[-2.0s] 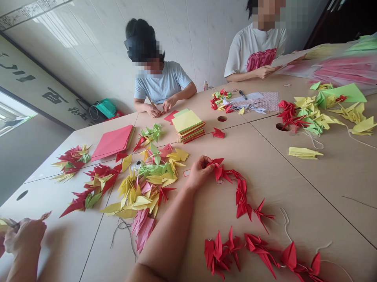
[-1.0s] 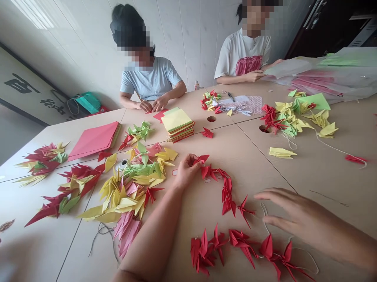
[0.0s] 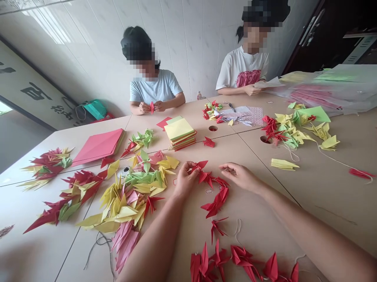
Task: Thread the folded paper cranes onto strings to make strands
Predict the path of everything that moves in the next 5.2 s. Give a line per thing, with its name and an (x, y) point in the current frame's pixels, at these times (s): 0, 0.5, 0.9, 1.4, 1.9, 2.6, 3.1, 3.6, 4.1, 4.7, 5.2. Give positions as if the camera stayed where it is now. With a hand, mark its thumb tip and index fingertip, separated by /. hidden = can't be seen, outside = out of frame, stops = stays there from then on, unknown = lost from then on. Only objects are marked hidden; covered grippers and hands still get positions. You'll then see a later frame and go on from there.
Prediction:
left hand: (201, 167)/(196, 167) (208, 172)/(205, 170) (212, 174)/(208, 173) (206, 171)/(202, 169) (201, 168)/(197, 165) (211, 174)/(210, 173) (205, 167)/(204, 171) (204, 166)/(202, 171) (201, 164)/(199, 170) (202, 164)/(199, 170) (206, 168)/(204, 172)
right hand: (222, 173)/(218, 170) (210, 169)/(209, 171) (212, 173)/(213, 176) (213, 170)/(215, 175) (215, 170)/(217, 173) (217, 162)/(216, 167) (212, 167)/(210, 169) (212, 173)/(209, 172) (215, 167)/(214, 169) (219, 163)/(215, 174) (211, 169)/(210, 173)

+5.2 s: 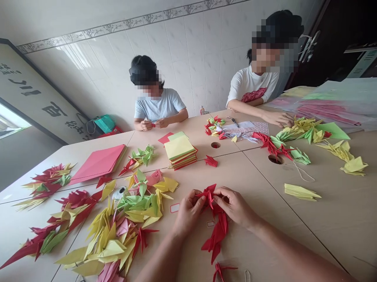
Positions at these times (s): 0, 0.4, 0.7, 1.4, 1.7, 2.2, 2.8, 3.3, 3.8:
left hand: (206, 195)/(205, 200) (207, 197)/(206, 198) (205, 198)/(204, 194) (212, 205)/(206, 200) (212, 204)/(206, 201) (214, 205)/(211, 198) (213, 205)/(211, 199) (215, 207)/(212, 199) (211, 203)/(212, 199)
right hand: (213, 197)/(212, 201) (212, 197)/(213, 203) (213, 197)/(214, 202) (212, 203)/(215, 206) (213, 202)/(218, 207) (212, 201)/(216, 207) stops

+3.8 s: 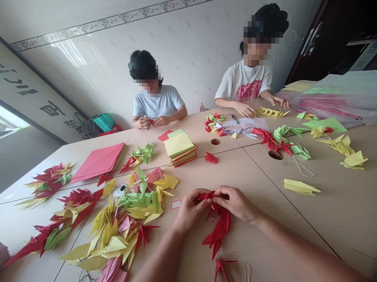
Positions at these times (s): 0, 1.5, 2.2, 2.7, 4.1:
left hand: (211, 199)/(212, 195) (210, 196)/(204, 198) (209, 196)/(203, 197) (214, 203)/(205, 198) (208, 209)/(206, 199)

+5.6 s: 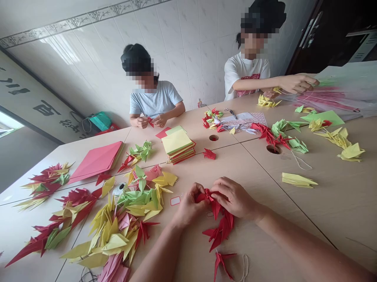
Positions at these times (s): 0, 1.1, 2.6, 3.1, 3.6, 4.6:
left hand: (211, 201)/(204, 195) (209, 191)/(203, 195) (206, 191)/(204, 193) (205, 191)/(204, 194) (207, 193)/(204, 193) (212, 196)/(205, 192)
right hand: (214, 193)/(210, 194) (216, 194)/(218, 201) (215, 192)/(215, 198) stops

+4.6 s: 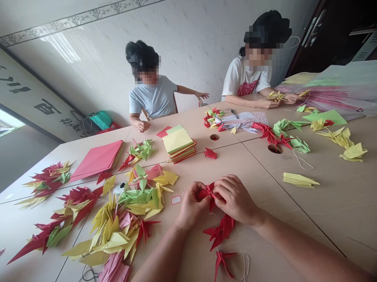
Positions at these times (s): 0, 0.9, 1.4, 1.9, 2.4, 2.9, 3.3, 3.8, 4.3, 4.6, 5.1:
strand of red paper cranes: (224, 222) (224, 215) (221, 215) (221, 215) (221, 216) (218, 216) (215, 213) (217, 212) (215, 215) stops
left hand: (213, 195)/(206, 191) (205, 187)/(198, 185) (203, 186)/(197, 183) (206, 189)/(199, 178) (210, 194)/(208, 189) (205, 190)/(203, 188) (201, 186)/(198, 183) (201, 185)/(201, 181) (201, 185)/(199, 185) (205, 187)/(202, 185) (210, 193)/(208, 189)
right hand: (219, 192)/(215, 196) (220, 184)/(217, 186) (217, 189)/(209, 190) (215, 187)/(213, 190) (213, 187)/(213, 189) (212, 190)/(207, 188) (213, 188)/(210, 184) (212, 191)/(206, 190) (209, 197)/(206, 195) (214, 191)/(210, 189) (212, 191)/(210, 193)

